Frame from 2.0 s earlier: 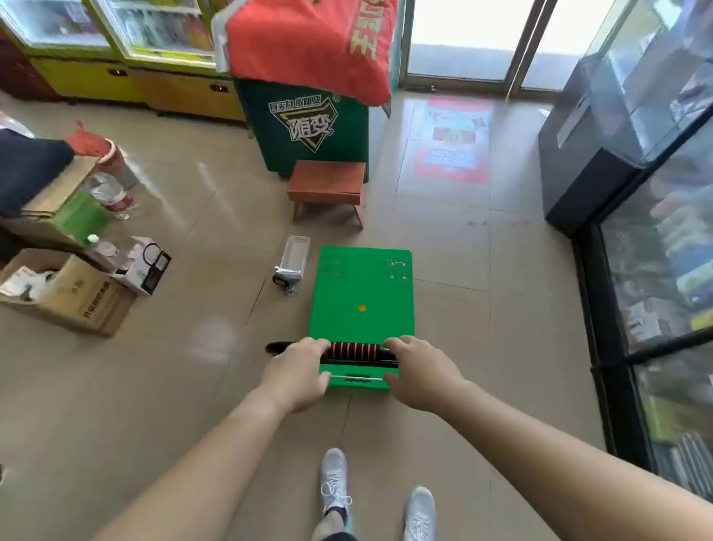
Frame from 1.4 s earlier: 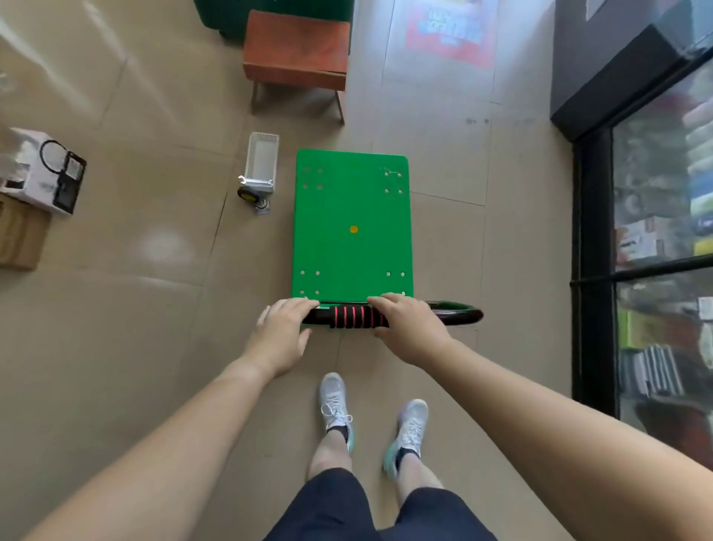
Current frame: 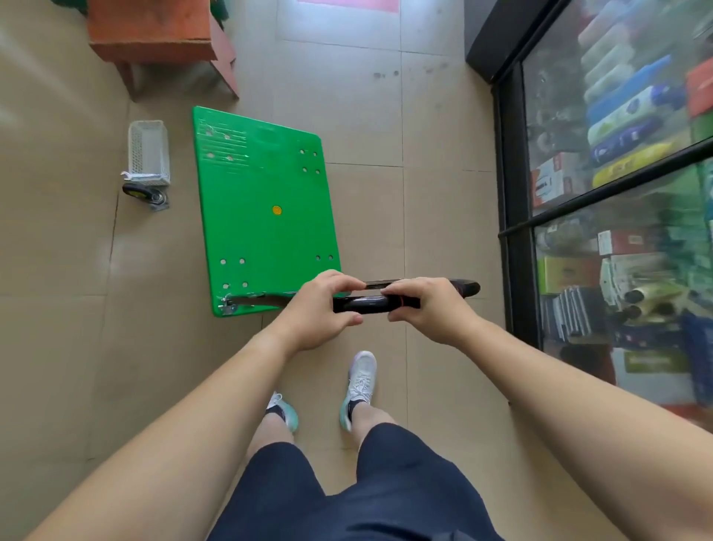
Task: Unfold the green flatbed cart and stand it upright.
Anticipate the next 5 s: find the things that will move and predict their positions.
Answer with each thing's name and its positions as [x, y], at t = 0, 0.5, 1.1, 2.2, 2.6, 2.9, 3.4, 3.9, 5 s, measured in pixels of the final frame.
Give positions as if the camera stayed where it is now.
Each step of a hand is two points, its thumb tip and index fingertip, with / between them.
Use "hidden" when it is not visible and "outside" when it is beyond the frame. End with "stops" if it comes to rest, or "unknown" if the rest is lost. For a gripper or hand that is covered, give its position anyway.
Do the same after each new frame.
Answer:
green flatbed cart: [274, 214] [275, 210] [283, 213] [281, 211] [243, 219] [233, 215] [241, 211] [237, 206] [192, 184]
left hand: [359, 315]/[362, 287] [358, 302]/[363, 285] [335, 293]/[340, 278] [305, 286]/[304, 277] [273, 296]/[271, 287] [267, 290]/[264, 282] [283, 293]/[277, 281] [229, 245]/[217, 220] [182, 224]/[167, 198]
right hand: [393, 317]/[386, 294] [438, 305]/[429, 280] [422, 291]/[416, 272] [385, 282]/[376, 268] [353, 293]/[348, 281] [342, 292]/[340, 281] [359, 296]/[356, 281] [381, 297]/[374, 285] [337, 254]/[330, 243]

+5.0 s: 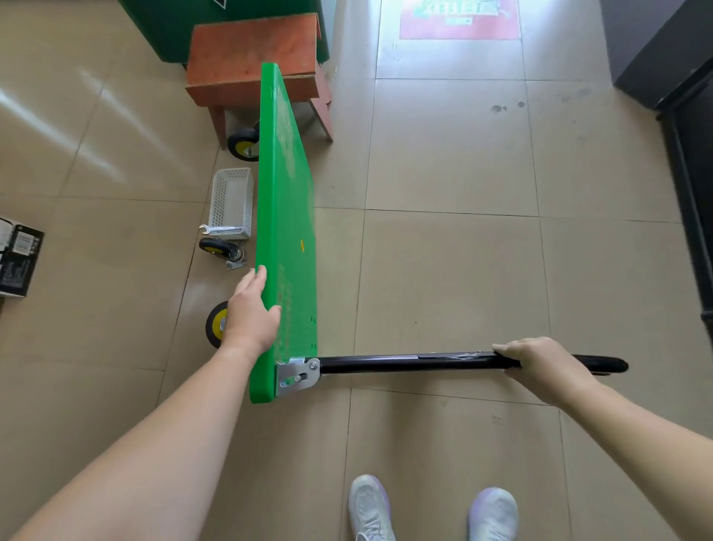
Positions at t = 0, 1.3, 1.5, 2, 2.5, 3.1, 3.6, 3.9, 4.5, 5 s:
green flatbed cart: [290, 245] [275, 247] [262, 227] [62, 14] stops
left hand: [274, 307]/[257, 267] [295, 336]/[273, 293] [298, 313]/[269, 249] unknown
right hand: [514, 365]/[495, 343] [491, 357]/[479, 313] [493, 313]/[481, 252] unknown

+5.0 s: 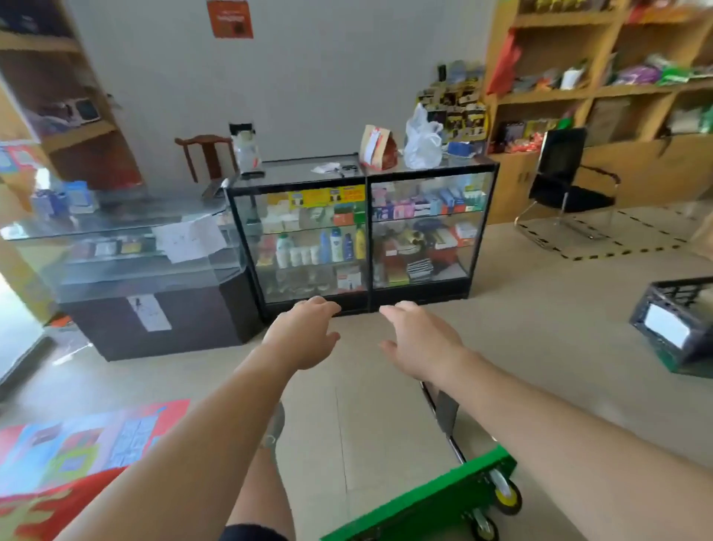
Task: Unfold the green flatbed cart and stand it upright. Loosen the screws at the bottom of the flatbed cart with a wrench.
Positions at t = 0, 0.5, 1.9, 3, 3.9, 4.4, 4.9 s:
green flatbed cart: [429, 508] [429, 508] [406, 511] [405, 510] [395, 511] [393, 516] [400, 514]
left hand: [338, 332]/[338, 303] [429, 358]/[447, 348] [361, 530]/[378, 516] [349, 535]/[367, 521] [335, 534]/[354, 520] [331, 540]/[351, 527] [344, 534]/[364, 521]
right hand: [382, 339]/[383, 307] [451, 376]/[471, 366] [364, 532]/[372, 528] [353, 540]/[369, 530] [339, 539]/[355, 529] outside/[350, 537] [348, 538]/[364, 531]

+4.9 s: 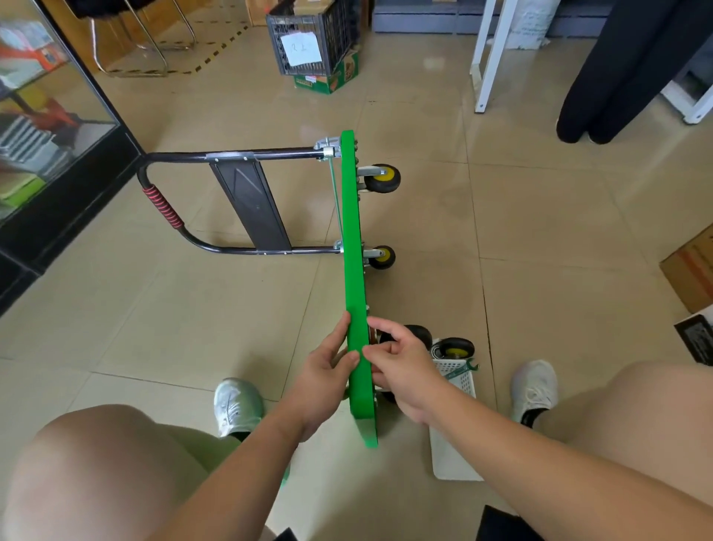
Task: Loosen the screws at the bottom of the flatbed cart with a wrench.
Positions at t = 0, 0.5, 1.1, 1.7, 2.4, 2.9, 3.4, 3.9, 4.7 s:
green flatbed cart: [355, 277] [359, 260] [361, 256] [368, 256] [371, 266] [367, 254] [360, 242] [361, 234] [361, 243]
silver open-ended wrench: [460, 370] [460, 370] [460, 370] [457, 374] [456, 377] [472, 334] [425, 255] [426, 245] [397, 241]
left hand: [353, 356]/[351, 312] [353, 331]/[351, 289] [356, 332]/[355, 292] [359, 291]/[354, 258] [355, 290]/[358, 252] [361, 282]/[364, 241] stops
right hand: [360, 351]/[362, 321] [358, 328]/[361, 300] [364, 328]/[367, 300] [440, 339]/[439, 337] [447, 369]/[448, 376] [469, 324]/[461, 331] [418, 257]/[408, 248] [432, 259]/[419, 246] [402, 229]/[392, 221]

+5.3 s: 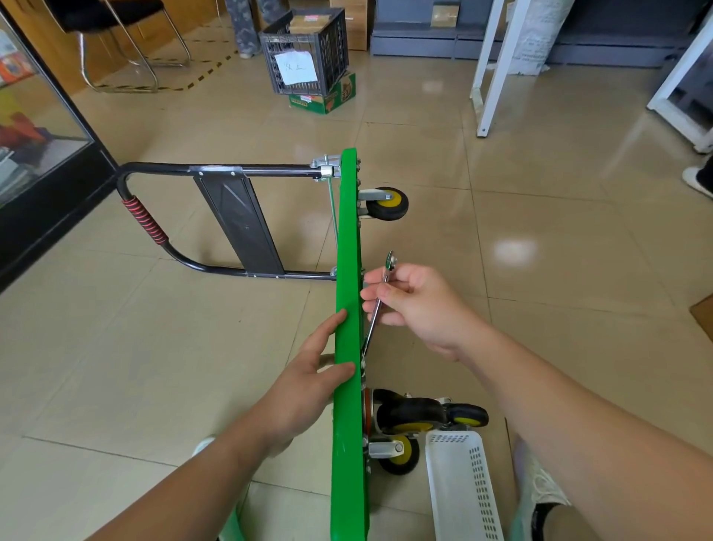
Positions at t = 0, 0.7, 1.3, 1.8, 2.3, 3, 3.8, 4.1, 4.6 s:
green flatbed cart: [349, 307] [349, 306] [348, 302] [348, 296] [348, 290] [349, 292] [347, 305] [348, 304] [347, 299]
silver open-ended wrench: [377, 307] [370, 310] [371, 315] [366, 322] [364, 325] [368, 316] [372, 339] [389, 309] [367, 316]
left hand: [352, 361]/[349, 307] [354, 362]/[349, 307] [354, 363]/[351, 305] [350, 351]/[351, 306] [352, 323]/[348, 283] [348, 321]/[347, 284] [352, 316]/[348, 285] [346, 329]/[346, 290] [345, 338]/[346, 296]
right hand: [377, 287]/[365, 280] [367, 285]/[362, 271] [366, 288]/[365, 281] [361, 292]/[355, 294] [358, 285]/[349, 297] [364, 282]/[357, 289] [364, 338]/[363, 326] [388, 287]/[385, 273] [363, 282]/[361, 284]

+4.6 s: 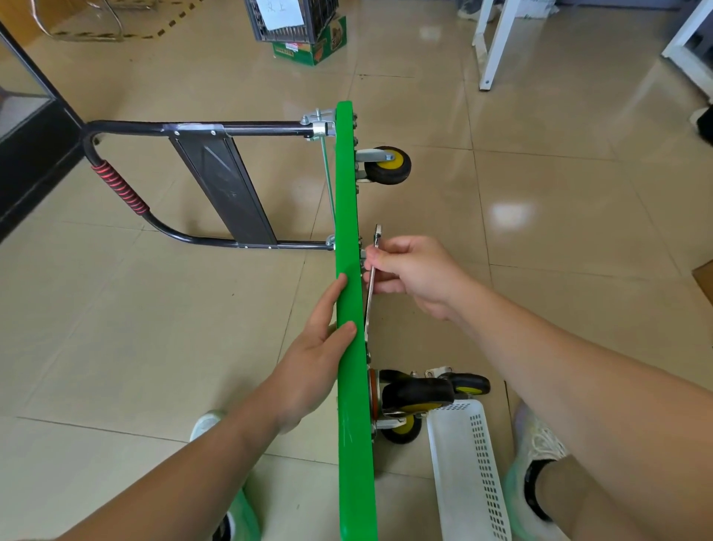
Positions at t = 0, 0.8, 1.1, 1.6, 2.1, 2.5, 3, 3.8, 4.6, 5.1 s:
silver open-ended wrench: [371, 292] [372, 310] [369, 314] [370, 319] [372, 309] [377, 293] [379, 306] [376, 287] [371, 295] [406, 281]
right hand: [366, 254]/[363, 257] [366, 276]/[361, 281] [359, 287]/[356, 291] [362, 293]/[359, 295] [365, 289]/[363, 290] [374, 269]/[370, 265] [367, 302]/[369, 295] [368, 256]/[364, 260] [361, 276]/[358, 268] [404, 258]/[401, 246]

